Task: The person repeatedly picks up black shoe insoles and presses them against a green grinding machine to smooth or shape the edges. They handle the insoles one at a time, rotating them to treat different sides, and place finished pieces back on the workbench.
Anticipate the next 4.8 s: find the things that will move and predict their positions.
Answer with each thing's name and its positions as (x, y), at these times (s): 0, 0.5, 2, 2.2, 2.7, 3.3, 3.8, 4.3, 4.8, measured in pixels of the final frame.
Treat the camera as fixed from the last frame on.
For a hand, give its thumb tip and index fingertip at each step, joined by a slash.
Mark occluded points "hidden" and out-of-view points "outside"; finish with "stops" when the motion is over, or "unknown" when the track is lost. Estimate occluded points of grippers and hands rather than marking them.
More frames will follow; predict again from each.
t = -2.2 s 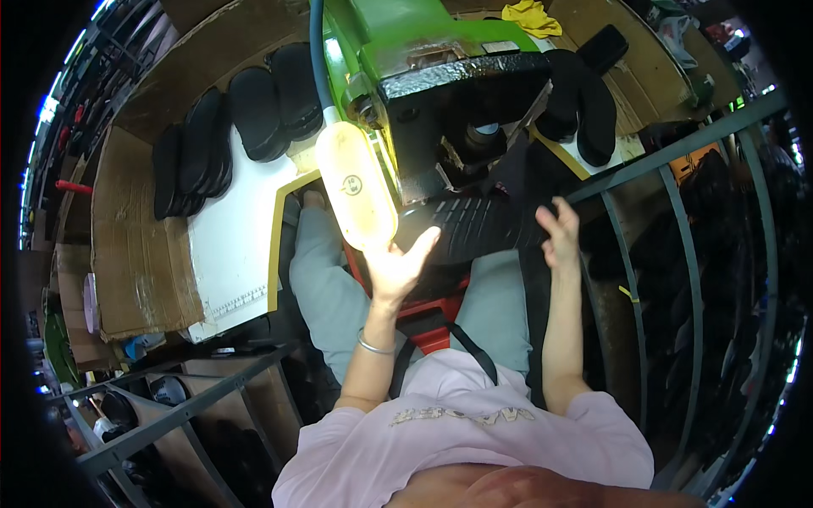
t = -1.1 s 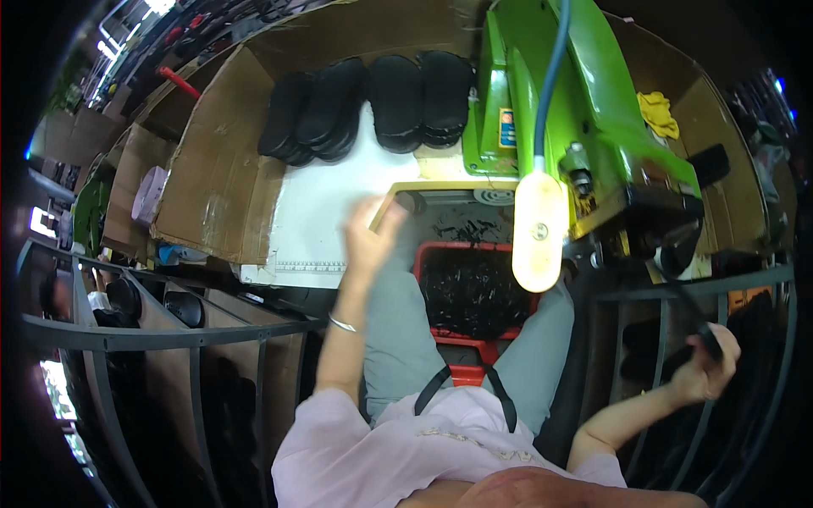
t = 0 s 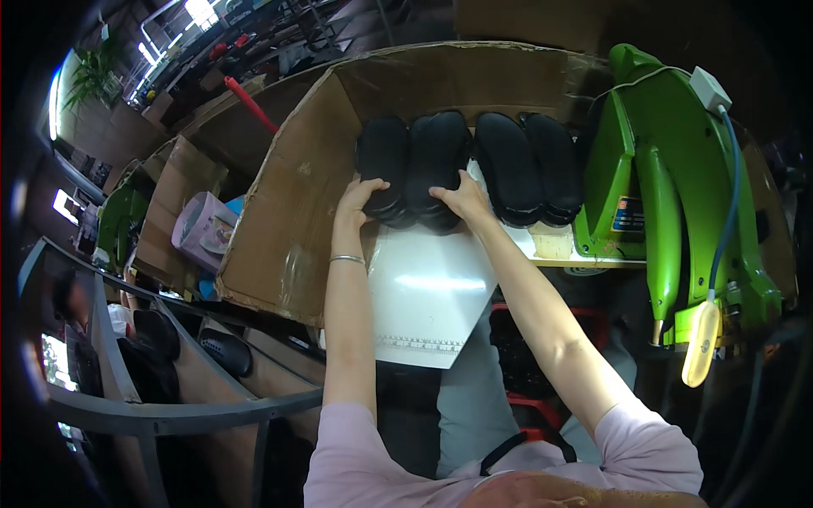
double stack of black soles: (410, 168) (424, 293) (466, 298) stops
black shoe sole: (437, 159) (456, 283) (637, 383) (640, 384) (632, 384) (647, 361) (634, 358) (634, 361) (625, 372)
left hand: (387, 186)/(383, 179) (396, 331)/(366, 298) (643, 364)/(638, 356) (649, 378)/(639, 355) (638, 359)/(623, 359) (592, 366)/(582, 341) (564, 377)/(561, 365) (568, 361)/(566, 343) (615, 360)/(615, 347)
right hand: (430, 193)/(465, 173) (466, 322)/(488, 282) (601, 435)/(606, 414) (593, 432)/(598, 412) (572, 441)/(580, 415) (675, 361)/(682, 342) (671, 348)/(680, 332) (668, 350)/(679, 336) (624, 358)/(636, 341)

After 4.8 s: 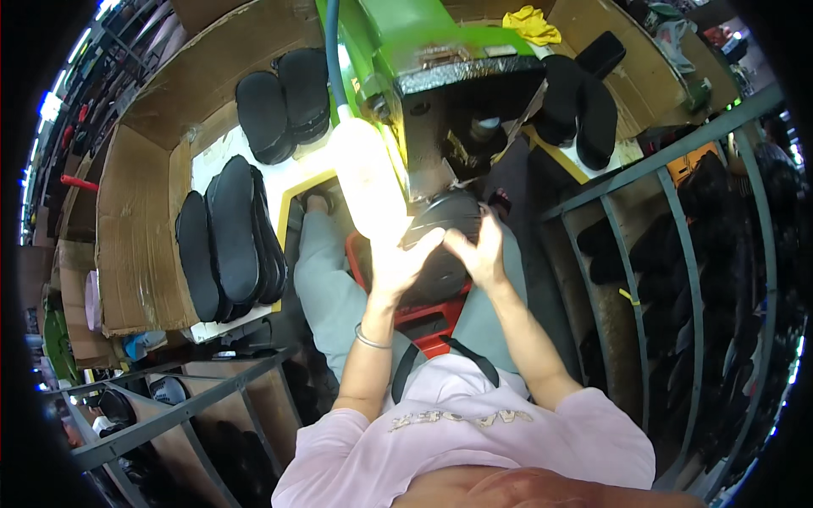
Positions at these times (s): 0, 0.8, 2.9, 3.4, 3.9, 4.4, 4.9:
black shoe sole: (438, 248) (405, 250) hidden hidden hidden hidden hidden
black shoe sole: (236, 230) (236, 230) (468, 257) (468, 266) (472, 260) (500, 211) (417, 249)
left hand: (432, 238)/(426, 225) (327, 257)/(314, 237) (457, 242)/(452, 235) (468, 252)/(435, 226) (451, 227)/(442, 236) (440, 233)/(427, 222) (339, 273)/(322, 248)
right hand: (446, 232)/(456, 209) (475, 200)/(478, 182) (489, 324)/(481, 294) (479, 326)/(476, 310) (488, 328)/(484, 305) (572, 181)/(573, 163) (478, 211)/(487, 185)

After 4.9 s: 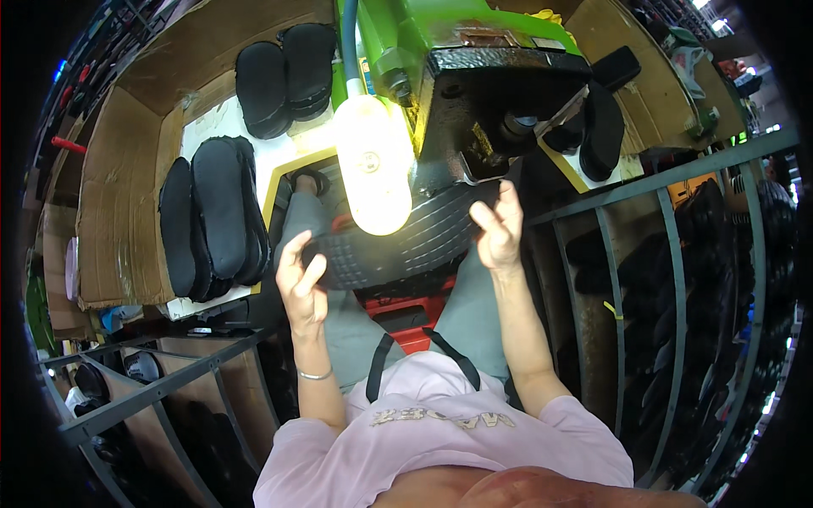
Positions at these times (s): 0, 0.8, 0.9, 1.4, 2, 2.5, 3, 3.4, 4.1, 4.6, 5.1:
black shoe sole: (406, 241) (459, 250) (466, 239) (426, 233) (423, 261) (451, 256) (445, 279) (502, 262) (570, 230) (571, 95) hidden
left hand: (322, 259)/(306, 232) (436, 231)/(430, 214) (429, 234)/(421, 216) (349, 255)/(339, 238) (427, 237)/(422, 220) (436, 227)/(432, 214) (357, 242)/(369, 245) (321, 253)/(330, 258) (522, 263)/(537, 244) (540, 155)/(555, 133) (247, 270)/(239, 260)
right hand: (473, 208)/(485, 182) (475, 305)/(470, 289) (512, 278)/(512, 265) (493, 197)/(496, 178) (432, 223)/(448, 203) (472, 307)/(472, 290) (534, 263)/(520, 259) (579, 275)/(557, 273) (587, 251)/(622, 236) (558, 233)/(568, 221) (417, 273)/(416, 264)

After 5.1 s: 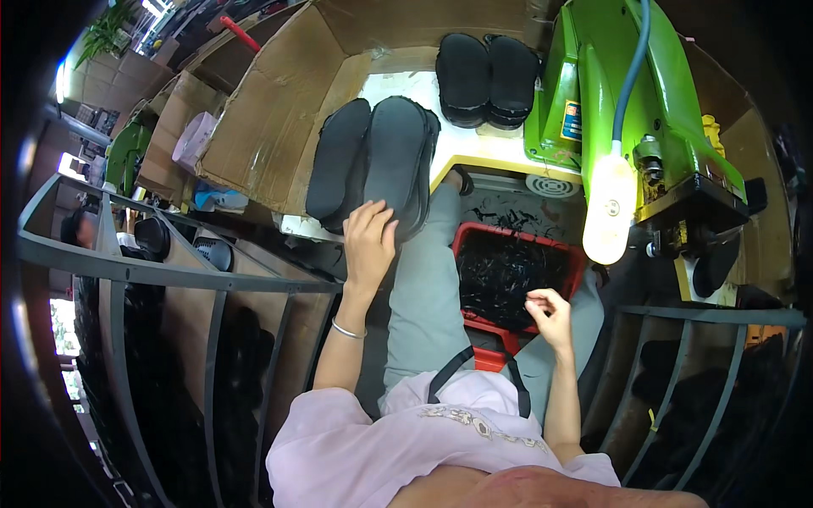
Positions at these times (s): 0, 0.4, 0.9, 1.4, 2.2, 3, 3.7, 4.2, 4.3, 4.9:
black shoe sole: (394, 163) (465, 250) (582, 301) (608, 294) (569, 286) (614, 274) (535, 279) (748, 327) (749, 256) (731, 252)
black shoe sole: hidden (412, 167) (412, 167) (412, 167) (412, 167) (412, 167) (412, 167) (412, 167) (409, 158) (553, 312)
left hand: (391, 226)/(389, 214) (449, 317)/(447, 322) (598, 276)/(578, 284) (570, 282)/(565, 266) (566, 278)/(562, 266) (561, 273)/(559, 253) (481, 309)/(481, 300) (415, 215)/(406, 184) (408, 213)/(401, 183) (554, 309)/(547, 289)
right hand: (528, 304)/(531, 296) (515, 315)/(572, 256) (529, 352)/(543, 323) (636, 335)/(650, 318) (576, 266)/(599, 256) (667, 260)/(676, 251) (565, 258)/(611, 254) (735, 338)/(748, 345) (731, 295)/(741, 293) (531, 356)/(555, 310)

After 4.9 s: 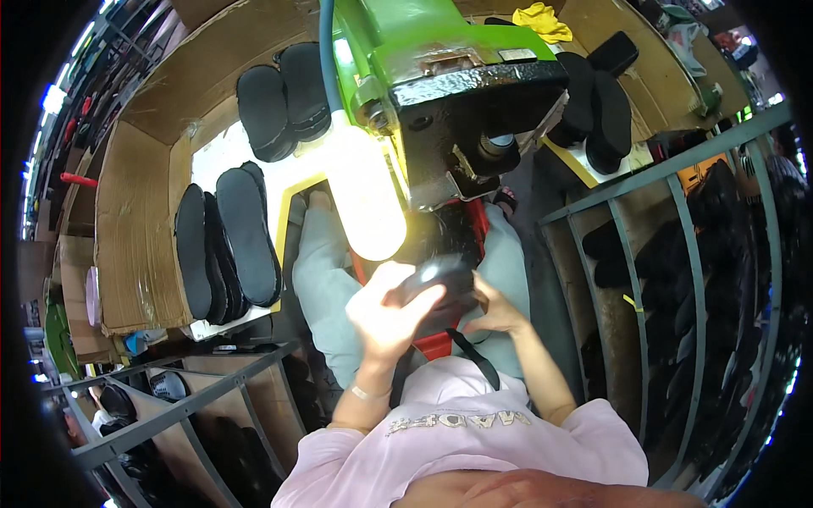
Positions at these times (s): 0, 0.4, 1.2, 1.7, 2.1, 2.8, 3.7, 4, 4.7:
black shoe sole: (438, 290) (479, 256) (401, 253) (432, 260) (474, 251) (415, 254) (479, 254) (448, 231) (592, 341)
left hand: (435, 289)/(415, 274) (450, 230)/(440, 224) (329, 266)/(310, 240) (435, 250)/(428, 233) (441, 241)/(431, 242) (336, 281)/(328, 269) (440, 248)/(429, 233) (377, 265)/(365, 246) (491, 408)/(500, 376)
right hand: (461, 328)/(457, 274) (515, 306)/(512, 280) (479, 206)/(490, 180) (439, 227)/(456, 202) (509, 294)/(503, 275) (471, 218)/(477, 188) (541, 274)/(548, 253) (546, 191)/(543, 185) (490, 222)/(474, 193)

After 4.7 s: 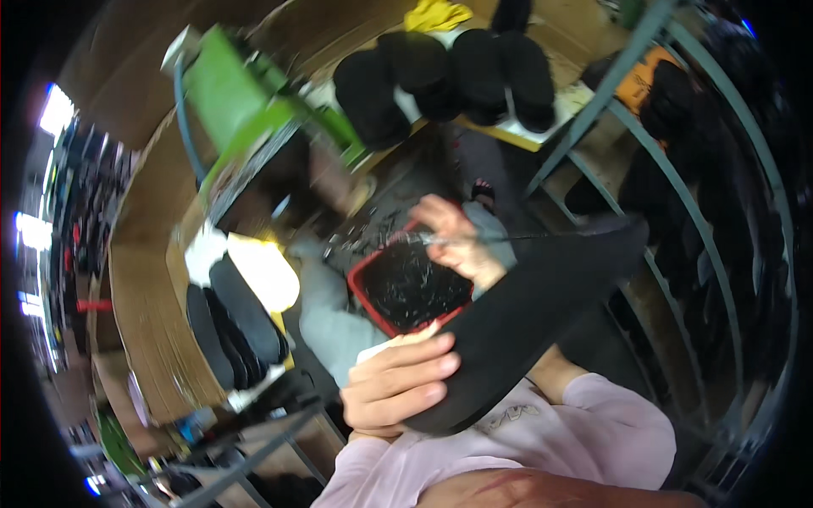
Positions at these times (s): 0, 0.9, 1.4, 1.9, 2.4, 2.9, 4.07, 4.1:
black shoe sole: (521, 324) (367, 90) (367, 90) hidden hidden hidden hidden hidden
black shoe sole: (248, 311) (248, 311) (248, 311) (242, 318) (227, 319) (422, 282) (380, 283) (379, 284)
left hand: (439, 408)/(438, 377) (430, 152)/(406, 131) (468, 266)/(468, 278) (291, 350)/(261, 342) (249, 358)/(245, 356) (402, 291)/(397, 277) (379, 340)/(369, 326) (390, 342)/(383, 327)
right hand: (443, 227)/(423, 205) (491, 276)/(479, 276) (485, 129)/(490, 106) (491, 101)/(495, 80) (416, 272)/(412, 251) (462, 324)/(452, 293) (405, 247)/(406, 221) (398, 251)/(400, 225)

